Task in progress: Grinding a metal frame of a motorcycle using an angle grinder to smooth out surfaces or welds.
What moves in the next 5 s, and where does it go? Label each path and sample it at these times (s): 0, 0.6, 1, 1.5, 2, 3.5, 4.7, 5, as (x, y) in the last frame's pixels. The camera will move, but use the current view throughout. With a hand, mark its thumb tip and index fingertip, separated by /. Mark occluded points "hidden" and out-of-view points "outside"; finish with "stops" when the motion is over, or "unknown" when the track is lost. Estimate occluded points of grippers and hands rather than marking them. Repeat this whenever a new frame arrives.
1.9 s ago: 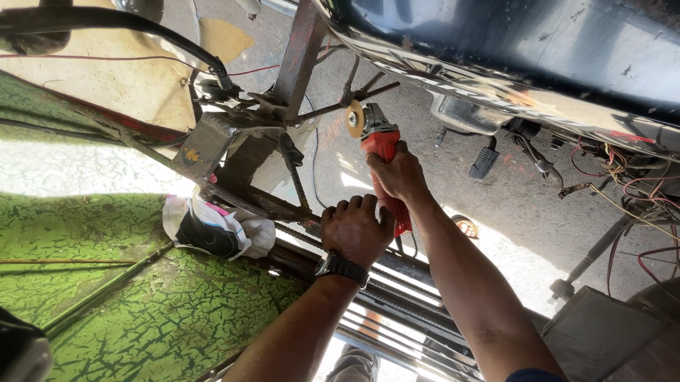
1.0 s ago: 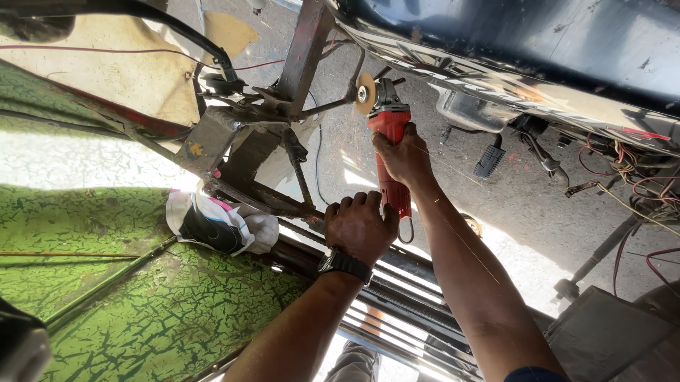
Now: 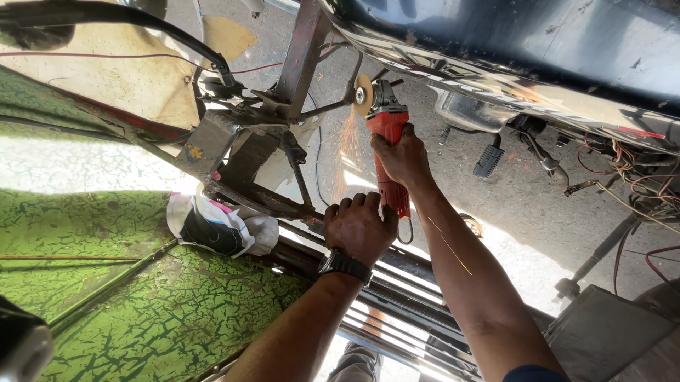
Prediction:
red angle grinder: (389, 138) (388, 145) (399, 155) (392, 153) (390, 153) stops
left hand: (385, 210)/(378, 205) (386, 210)/(378, 206) (386, 212)/(376, 200) (413, 198)/(380, 179) (411, 190)/(381, 166) (406, 202)/(375, 159) stops
right hand: (373, 141)/(394, 138) (372, 148)/(392, 143) (380, 158)/(400, 154) (375, 154)/(396, 148) stops

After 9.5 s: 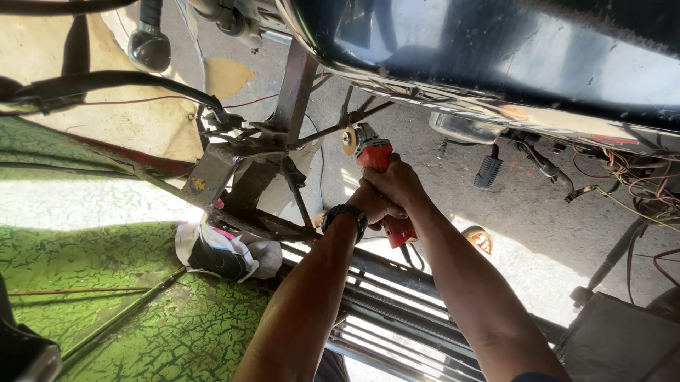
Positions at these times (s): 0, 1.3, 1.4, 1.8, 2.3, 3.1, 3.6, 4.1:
red angle grinder: (379, 173) (398, 185) (403, 189) (411, 190) (444, 213) (454, 214) (436, 216) (453, 214)
left hand: (409, 212)/(379, 177) (413, 241)/(408, 200) (417, 246)/(412, 215) (407, 186)/(387, 183) (391, 110)/(388, 122) (375, 122)/(364, 123) (383, 138)/(380, 141) (387, 126)/(387, 126)
right hand: (365, 173)/(387, 166) (390, 179)/(406, 190) (391, 178)/(408, 189) (397, 173)/(414, 186) (429, 193)/(441, 205) (447, 191)/(451, 203) (419, 203)/(441, 200) (433, 193)/(456, 199)

